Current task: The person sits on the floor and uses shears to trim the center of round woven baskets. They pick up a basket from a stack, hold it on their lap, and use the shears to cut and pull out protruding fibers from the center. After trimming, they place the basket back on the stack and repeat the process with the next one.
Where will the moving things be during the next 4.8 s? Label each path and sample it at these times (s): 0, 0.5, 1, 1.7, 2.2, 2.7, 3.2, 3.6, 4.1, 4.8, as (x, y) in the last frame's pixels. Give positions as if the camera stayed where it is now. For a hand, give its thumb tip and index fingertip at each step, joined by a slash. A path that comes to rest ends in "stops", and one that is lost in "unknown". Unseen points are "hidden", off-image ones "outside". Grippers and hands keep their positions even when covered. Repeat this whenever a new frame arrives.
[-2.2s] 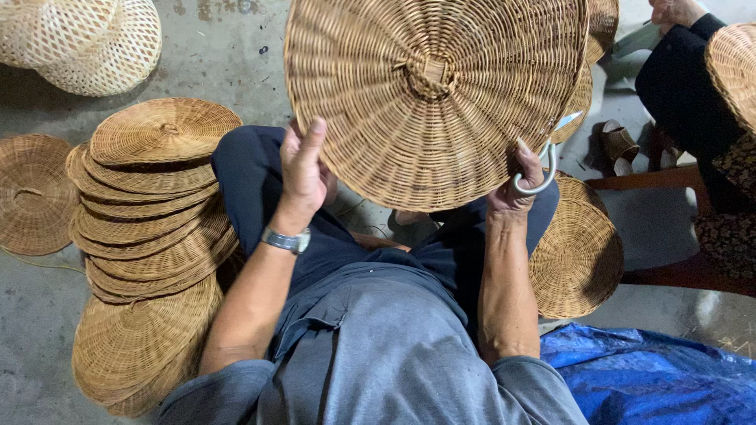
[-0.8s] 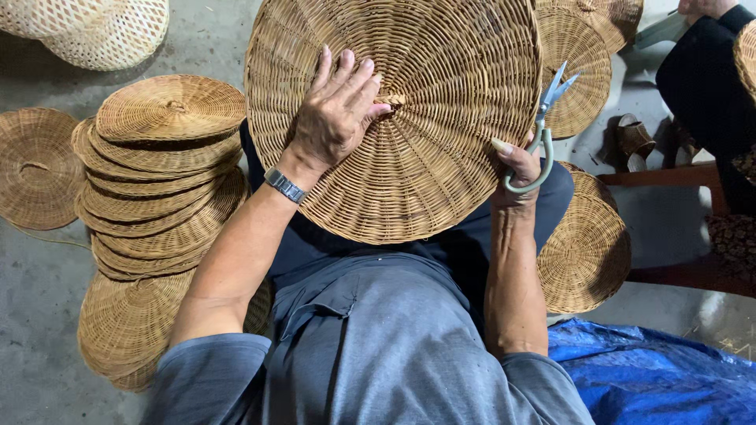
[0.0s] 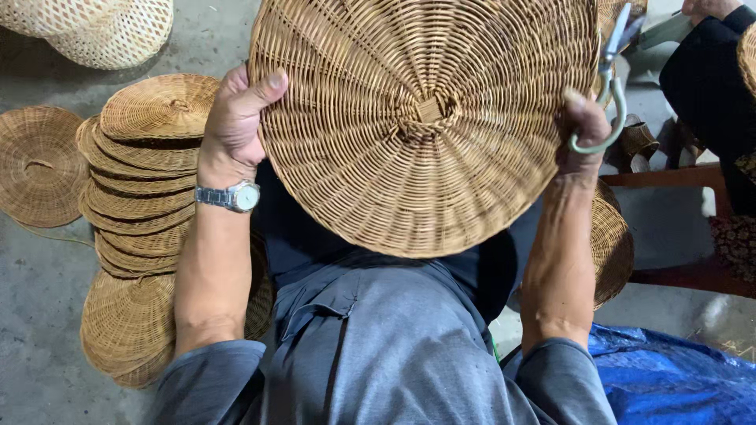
round woven wicker lid: (426, 110) (400, 76) (421, 91) (431, 103) (427, 107) (402, 67) (406, 63) (410, 69) (399, 63) (411, 53)
shears with pale green handles: (606, 73) (544, 152) (454, 157) (451, 159) (429, 213) (439, 136) (437, 121) (439, 125) (519, 148) (447, 125)
left hand: (276, 71)/(282, 83) (287, 63)/(295, 48) (313, 62)/(318, 63) (315, 66)/(328, 50) (317, 62)/(330, 43) (325, 86)/(330, 98) (339, 101)/(343, 98) (333, 98)/(339, 102) (291, 93)/(296, 84) (322, 112)/(327, 106)
right hand: (575, 93)/(578, 101) (545, 166)/(511, 155) (475, 177)/(458, 184) (475, 168)/(463, 185) (426, 239)/(433, 220) (422, 168)/(459, 149) (418, 153)/(459, 149) (429, 154)/(462, 147) (499, 146)/(518, 147) (443, 155)/(470, 138)

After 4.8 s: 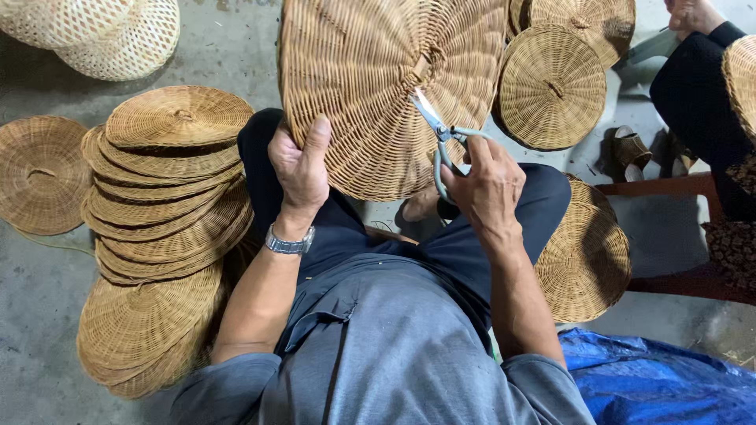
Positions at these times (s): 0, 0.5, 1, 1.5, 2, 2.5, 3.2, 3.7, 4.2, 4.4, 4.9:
round woven wicker lid: (408, 66) (410, 71) (399, 75) (405, 74) (399, 61) (427, 82) (431, 101) (415, 115) (410, 46) (430, 42) (428, 36)
shears with pale green handles: (443, 135) (440, 130) (455, 132) (429, 137) (536, 148) (564, 124) (577, 112) (574, 100) (538, 119) (561, 114) (472, 109)
left hand: (321, 123)/(326, 117) (324, 125)/(327, 117) (312, 122)/(318, 116) (318, 124)/(324, 115) (293, 113)/(301, 107) (270, 84)/(300, 70) (300, 72)/(305, 50) (318, 41)/(311, 42) (267, 55)/(277, 62) (266, 49)/(288, 42) (311, 66)/(327, 49)
right hand: (439, 164)/(465, 148) (442, 160)/(464, 156) (431, 160)/(472, 141) (427, 162)/(452, 160) (521, 143)/(518, 149) (535, 130)/(533, 125) (550, 126)/(544, 118) (559, 112)/(551, 110) (509, 124)/(519, 121) (531, 122)/(545, 120) (466, 139)/(493, 124)

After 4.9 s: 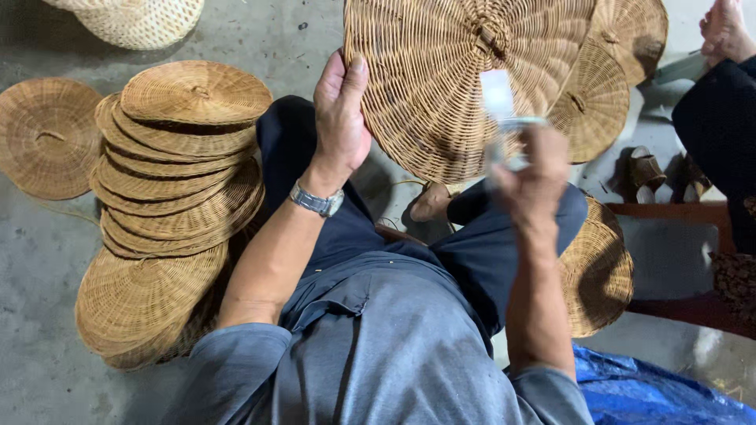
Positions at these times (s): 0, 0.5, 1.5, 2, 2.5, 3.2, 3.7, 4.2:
round woven wicker lid: (475, 47) (488, 55) (463, 64) (490, 69) (507, 71) (495, 67) (492, 78) (496, 76)
shears with pale green handles: (503, 123) (443, 123) (583, 159) (620, 160) (653, 167) (658, 160) (646, 177) (640, 178)
left hand: (356, 64)/(373, 49) (382, 78)/(395, 62) (342, 81)/(341, 70) (383, 98)/(368, 70) (374, 102)/(366, 84) (340, 82)/(352, 90) (333, 88)/(348, 112) (347, 91)/(349, 106)
right hand: (493, 151)/(523, 140) (452, 144)/(468, 130) (549, 152)/(558, 151) (585, 150)/(594, 155) (620, 148)/(634, 146) (618, 142)/(632, 156) (611, 161)/(621, 158) (609, 160)/(613, 173)

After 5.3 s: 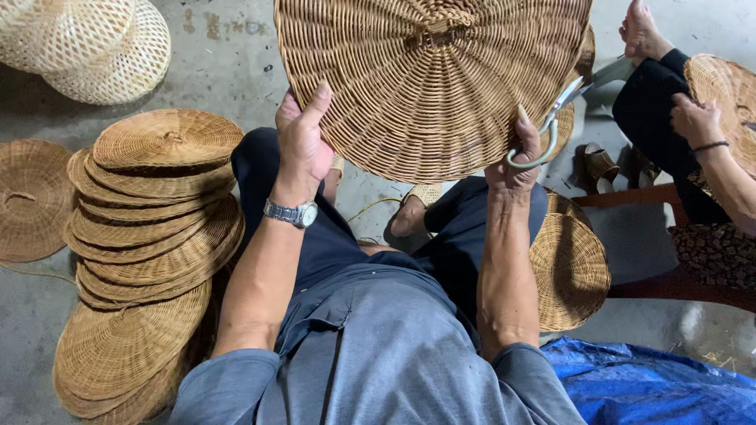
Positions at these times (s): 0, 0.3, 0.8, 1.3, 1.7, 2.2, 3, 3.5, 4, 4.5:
round woven wicker lid: (435, 35) (428, 42) (422, 43) (390, 108) (392, 114) (396, 107) (388, 113) (401, 112) (414, 118) (420, 123)
shears with pale green handles: (552, 116) (544, 119) (527, 137) (571, 87) (575, 93) (548, 110) (532, 125) (536, 130) (556, 143) (572, 143)
left hand: (321, 87)/(322, 71) (318, 91)/(322, 75) (353, 149)/(355, 124) (245, 112)/(257, 133) (250, 98)/(261, 90) (255, 121)/(269, 129) (252, 110)/(264, 99) (263, 106)/(273, 108) (294, 55)/(284, 27) (330, 76)/(308, 50)
right hand: (523, 124)/(516, 106) (525, 120)/(522, 106) (503, 136)/(498, 120) (546, 93)/(546, 100) (538, 99)/(553, 105) (516, 121)/(520, 110) (510, 137)/(508, 123) (515, 139)/(510, 125) (528, 141)/(532, 140) (536, 155)/(548, 117)

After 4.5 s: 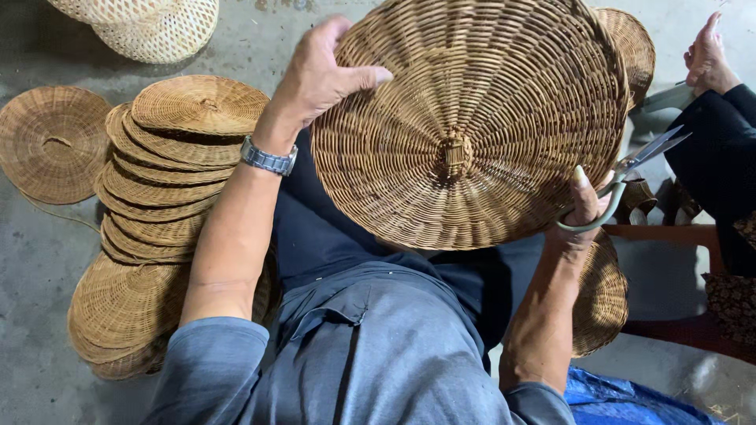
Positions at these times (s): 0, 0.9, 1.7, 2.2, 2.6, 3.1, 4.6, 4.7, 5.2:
round woven wicker lid: (465, 132) (492, 95) (486, 96) (452, 69) (434, 48) (243, 93) (214, 101) stops
shears with pale green handles: (619, 175) (439, 144) (413, 178) (560, 166) (562, 137) (534, 166) (510, 120) (505, 123) (504, 132)
left hand: (386, 73)/(367, 45) (383, 72)/(392, 98) (375, 75)/(387, 99) (311, 71)/(325, 71) (316, 82)/(322, 61) (171, 100)/(162, 97) (358, 114)/(354, 102) (370, 124)/(363, 110) (386, 143)/(361, 130)
right hand: (579, 181)/(597, 145) (440, 161)/(464, 145) (423, 183)/(439, 180) (540, 161)/(544, 168) (528, 140)/(519, 141) (518, 164)/(514, 172) (490, 131)/(496, 137) (483, 129)/(491, 137) (478, 140)/(487, 145)

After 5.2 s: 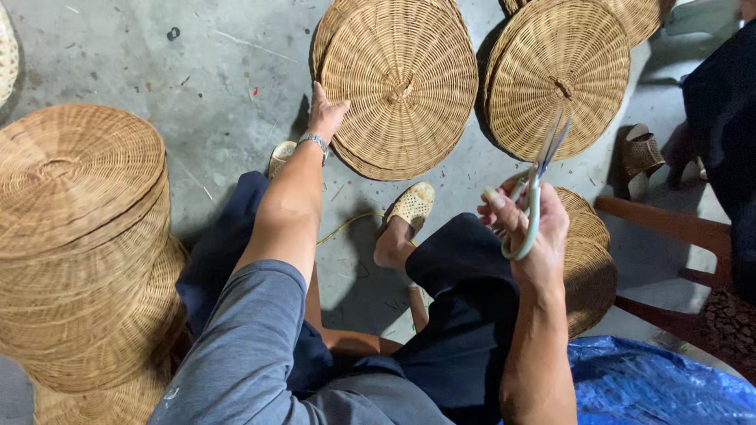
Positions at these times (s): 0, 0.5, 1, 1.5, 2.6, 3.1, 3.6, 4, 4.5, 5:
shears with pale green handles: (535, 177) (505, 187) (494, 187) (477, 171) (565, 242) (585, 275) (509, 280) (473, 280) (509, 276) (464, 280)
round woven wicker lid: (399, 87) (398, 84) (407, 86) (426, 111) outside hidden hidden hidden hidden hidden
left hand: (352, 97)/(312, 73) (366, 102)/(339, 80) (356, 86)/(319, 57) (363, 82)/(355, 86) (159, 293)/(180, 250) (112, 360)/(155, 326) (129, 389)/(151, 339) (116, 392)/(143, 334) (100, 360)/(118, 295) (98, 412)/(114, 341)
right hand: (492, 194)/(504, 190) (467, 204)/(484, 192) (457, 205)/(477, 193) (449, 189)/(473, 183) (534, 242)/(536, 190) (555, 267)/(561, 258) (475, 297)/(530, 288) (455, 304)/(501, 291) (490, 294)/(539, 288) (438, 298)/(476, 283)

